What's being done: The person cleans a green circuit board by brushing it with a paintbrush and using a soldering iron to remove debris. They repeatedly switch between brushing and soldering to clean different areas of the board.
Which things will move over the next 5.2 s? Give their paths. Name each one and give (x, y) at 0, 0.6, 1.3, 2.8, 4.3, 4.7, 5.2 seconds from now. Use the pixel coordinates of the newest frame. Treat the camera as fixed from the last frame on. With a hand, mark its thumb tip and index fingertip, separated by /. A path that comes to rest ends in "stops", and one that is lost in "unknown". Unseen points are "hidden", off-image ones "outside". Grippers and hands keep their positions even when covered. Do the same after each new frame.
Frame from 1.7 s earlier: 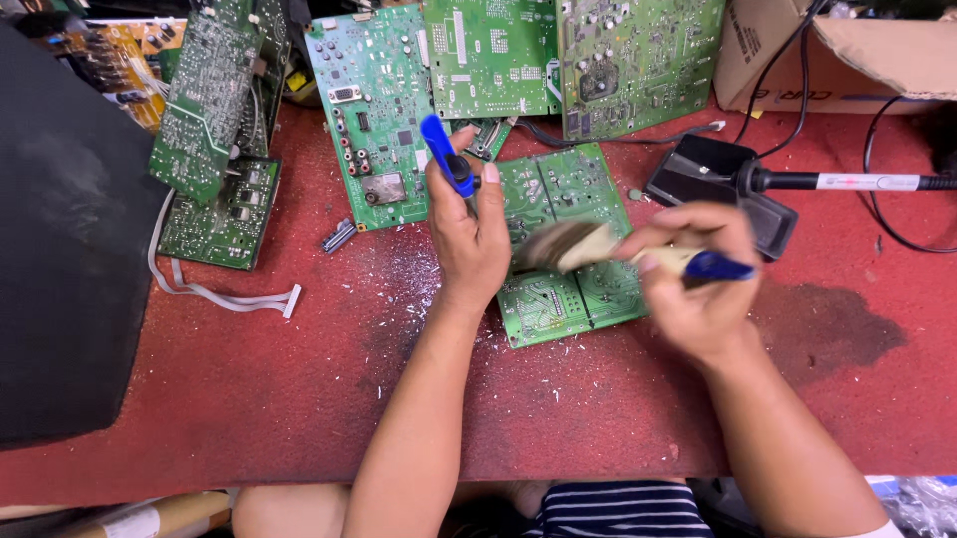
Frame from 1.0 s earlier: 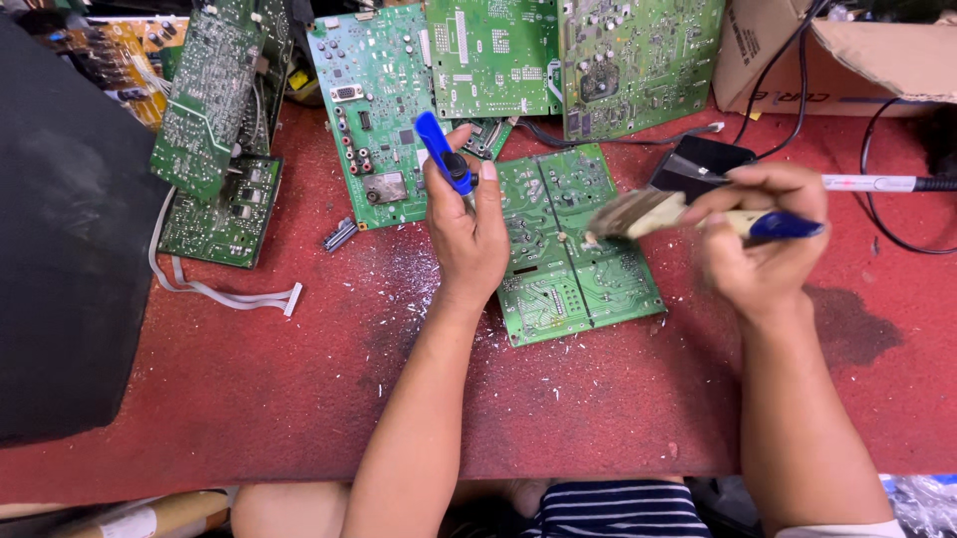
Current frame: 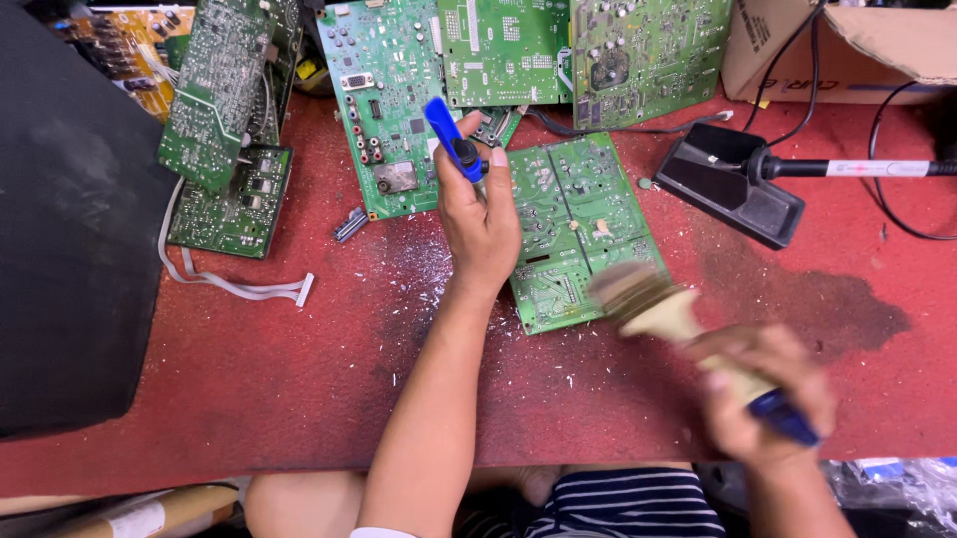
paintbrush with cream and blue handle: (688, 336) (731, 336) (603, 342) (540, 200) (622, 215) (670, 177) (649, 195)
blue and silver desoldering pump: (465, 155) (468, 156) (462, 154) (409, 164) (437, 167) (436, 168) (420, 168)
left hand: (493, 158)/(477, 123) (497, 158)/(480, 124) (491, 156)/(474, 120) (436, 150)/(410, 118) (461, 153)/(421, 110) (460, 157)/(424, 114) (439, 158)/(406, 114)
right hand: (709, 370)/(724, 357) (757, 371)/(782, 367) (623, 400)/(622, 390) (542, 227)/(540, 225) (629, 244)/(634, 234) (686, 194)/(699, 186) (670, 216)/(691, 188)

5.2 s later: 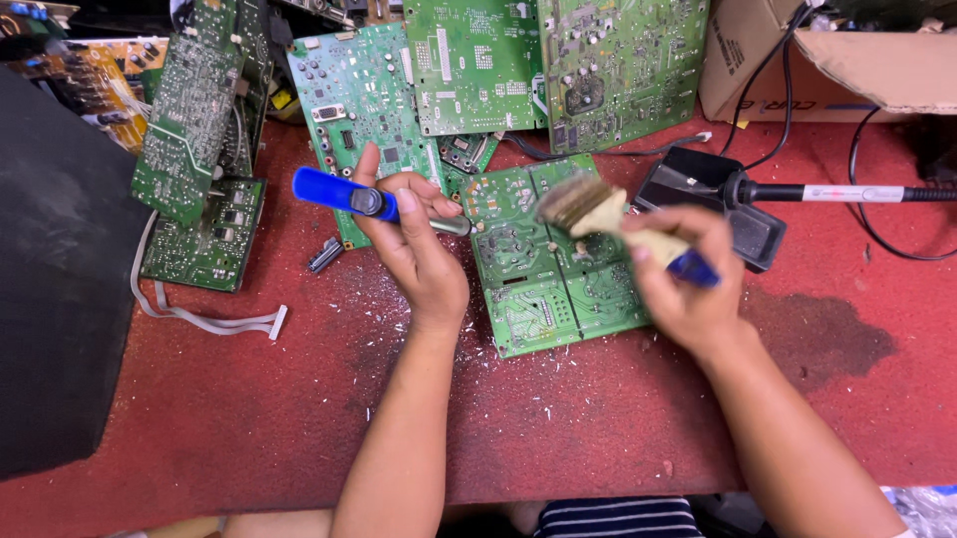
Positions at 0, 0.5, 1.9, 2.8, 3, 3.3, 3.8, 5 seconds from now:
paintbrush with cream and blue handle: (621, 226) (654, 267) (712, 261) (678, 242) (701, 235) (627, 222) (607, 217) (578, 271)
blue and silver desoldering pump: (383, 206) (374, 204) (544, 278) (529, 225) (464, 196) (393, 195) (393, 190) (348, 198)
left hand: (400, 197)/(367, 153) (391, 195)/(360, 154) (573, 368)/(557, 221) (567, 267)/(531, 195) (498, 200)/(479, 187) (419, 197)/(408, 158) (407, 179)/(394, 151) (356, 199)/(337, 164)
right hand: (642, 247)/(662, 218) (702, 254)/(738, 201) (793, 231)/(792, 207) (773, 202)/(749, 195) (809, 190)/(781, 189) (691, 203)/(687, 194) (653, 202)/(649, 201) (653, 220)/(623, 228)

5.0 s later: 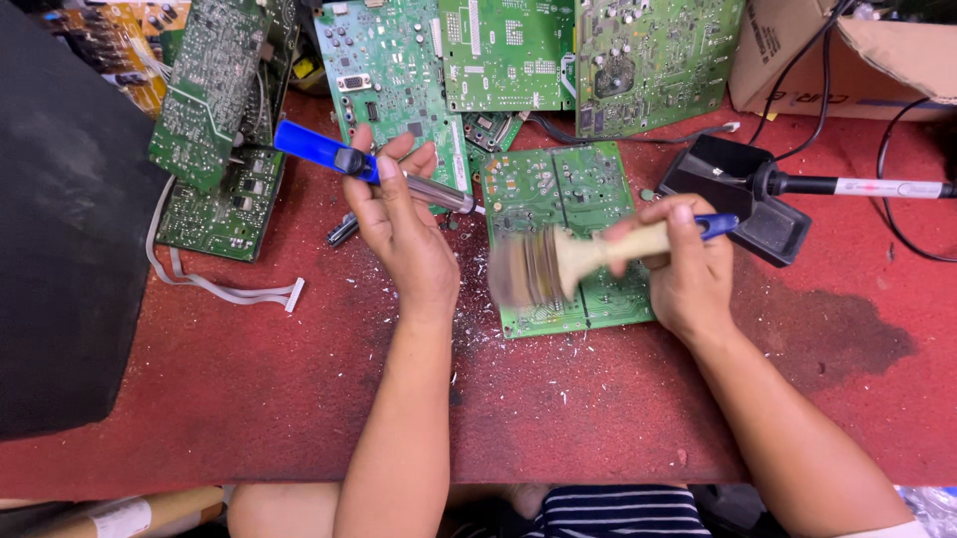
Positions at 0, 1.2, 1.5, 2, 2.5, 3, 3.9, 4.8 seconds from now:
paintbrush with cream and blue handle: (601, 256) (731, 245) (730, 239) (703, 177) (642, 176) (602, 177) (620, 218) (610, 227)
blue and silver desoldering pump: (374, 169) (385, 168) (387, 168) (430, 171) (443, 168) (430, 171) (376, 173) (374, 174)
left hand: (383, 169)/(364, 133) (394, 170)/(373, 132) (397, 169)/(377, 131) (442, 172)/(434, 133) (462, 171)/(456, 135) (449, 171)/(436, 142) (389, 164)/(370, 137) (384, 168)/(365, 137)
right hand: (683, 206)/(650, 214) (861, 162)/(791, 171) (867, 166)/(799, 168) (782, 162)/(779, 170) (697, 168)/(691, 173) (643, 176)/(639, 180) (684, 210)/(668, 215) (689, 176)/(667, 187)

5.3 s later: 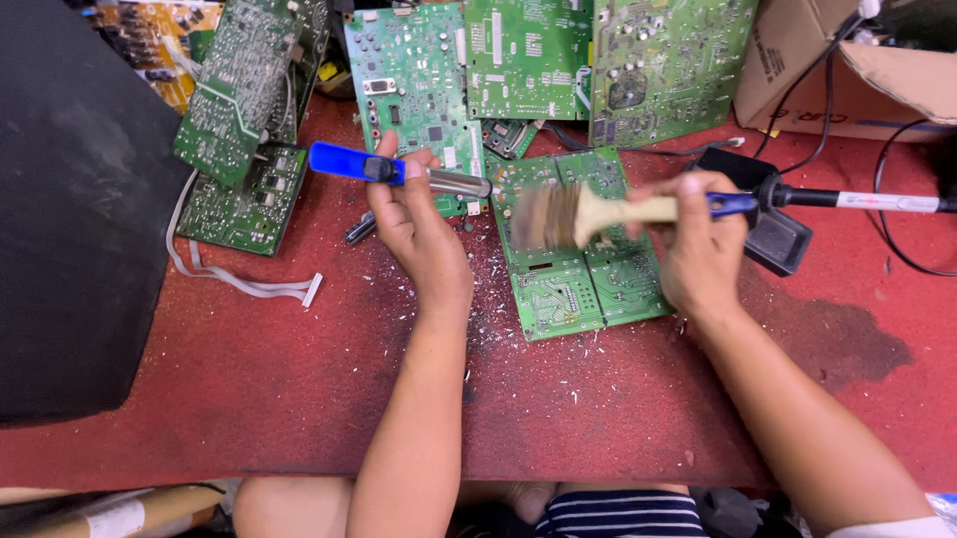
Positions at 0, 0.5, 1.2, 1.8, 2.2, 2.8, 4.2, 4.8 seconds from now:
paintbrush with cream and blue handle: (619, 212) (626, 197) (676, 190) (666, 168) (705, 208) (720, 174) (728, 337) (728, 337)
blue and silver desoldering pump: (399, 173) (399, 172) (419, 171) (431, 169) (454, 169) (488, 170) (519, 134) (536, 157)
soldering iron with black and white handle: (857, 200) (857, 200) (857, 200) (857, 200) (857, 200) (857, 200) (909, 183) (780, 180)
left hand: (409, 168)/(390, 139) (410, 167)/(391, 140) (432, 168)/(416, 138) (445, 168)/(428, 134) (467, 174)/(447, 133) (506, 177)/(483, 131) (533, 135)/(511, 100) (555, 158)/(533, 129)
right hand: (692, 177)/(671, 187) (697, 171)/(674, 178) (749, 172)/(732, 177) (708, 159)/(702, 162) (785, 179)/(773, 195) (805, 160)/(788, 170) (863, 170)/(868, 177) (749, 180)/(734, 182)

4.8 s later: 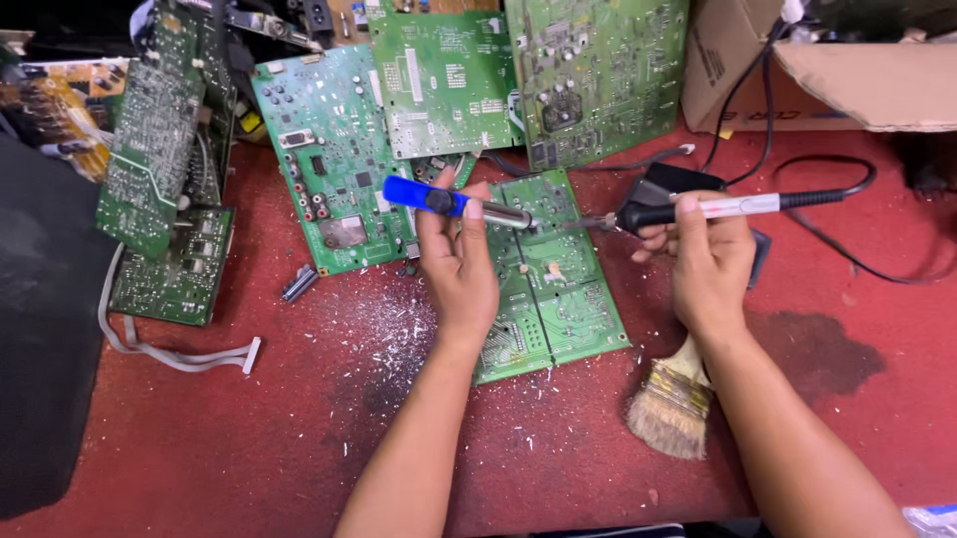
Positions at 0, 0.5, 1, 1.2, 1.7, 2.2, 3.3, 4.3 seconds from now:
soldering iron with black and white handle: (710, 209) (696, 210) (694, 208) (692, 207) (671, 180) (670, 184) (654, 201) (694, 184)
right hand: (689, 202)/(676, 203) (672, 204)/(660, 203) (668, 202)/(660, 203) (657, 203)/(659, 205) (629, 176)/(638, 184) (635, 175)/(644, 185) (614, 187)/(625, 199) (653, 174)/(659, 191)

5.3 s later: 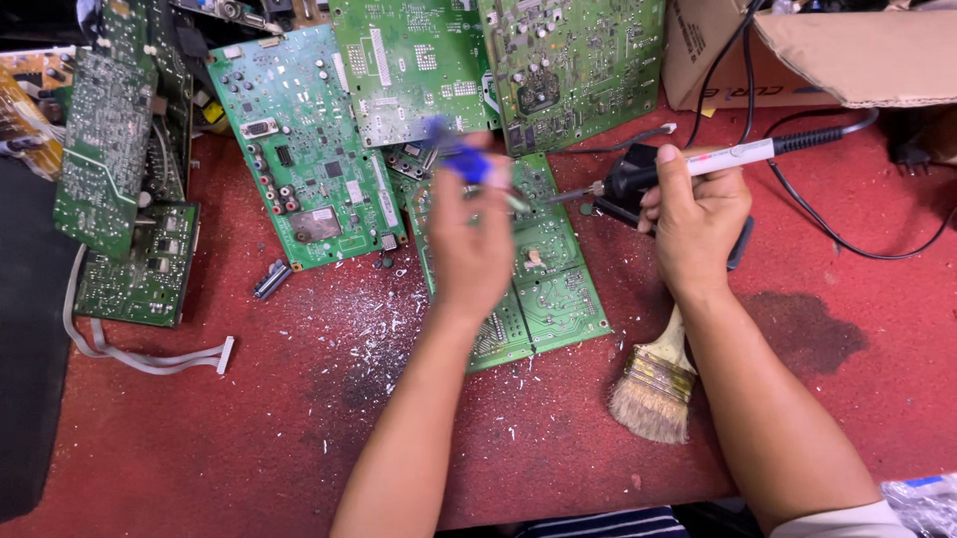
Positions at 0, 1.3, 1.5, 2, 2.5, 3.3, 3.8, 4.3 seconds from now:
blue and silver desoldering pump: (476, 169) (321, 246) (321, 247) (335, 246) (325, 247) (317, 247) (317, 251) (416, 196)
soldering iron with black and white handle: (709, 161) (687, 163) (687, 163) (691, 162) (693, 161) (907, 150) (821, 144) (812, 229)
left hand: (494, 173)/(490, 140) (228, 214)/(347, 251) (230, 223)/(347, 253) (273, 207)/(338, 172) (239, 208)/(329, 178) (185, 230)/(291, 182) (231, 240)/(258, 208) (449, 210)/(390, 137)
right hand: (668, 147)/(666, 165) (654, 151)/(651, 161) (654, 150)/(651, 162) (657, 148)/(653, 160) (660, 146)/(656, 159) (947, 119)/(923, 145) (806, 125)/(806, 159) (663, 215)/(651, 219)

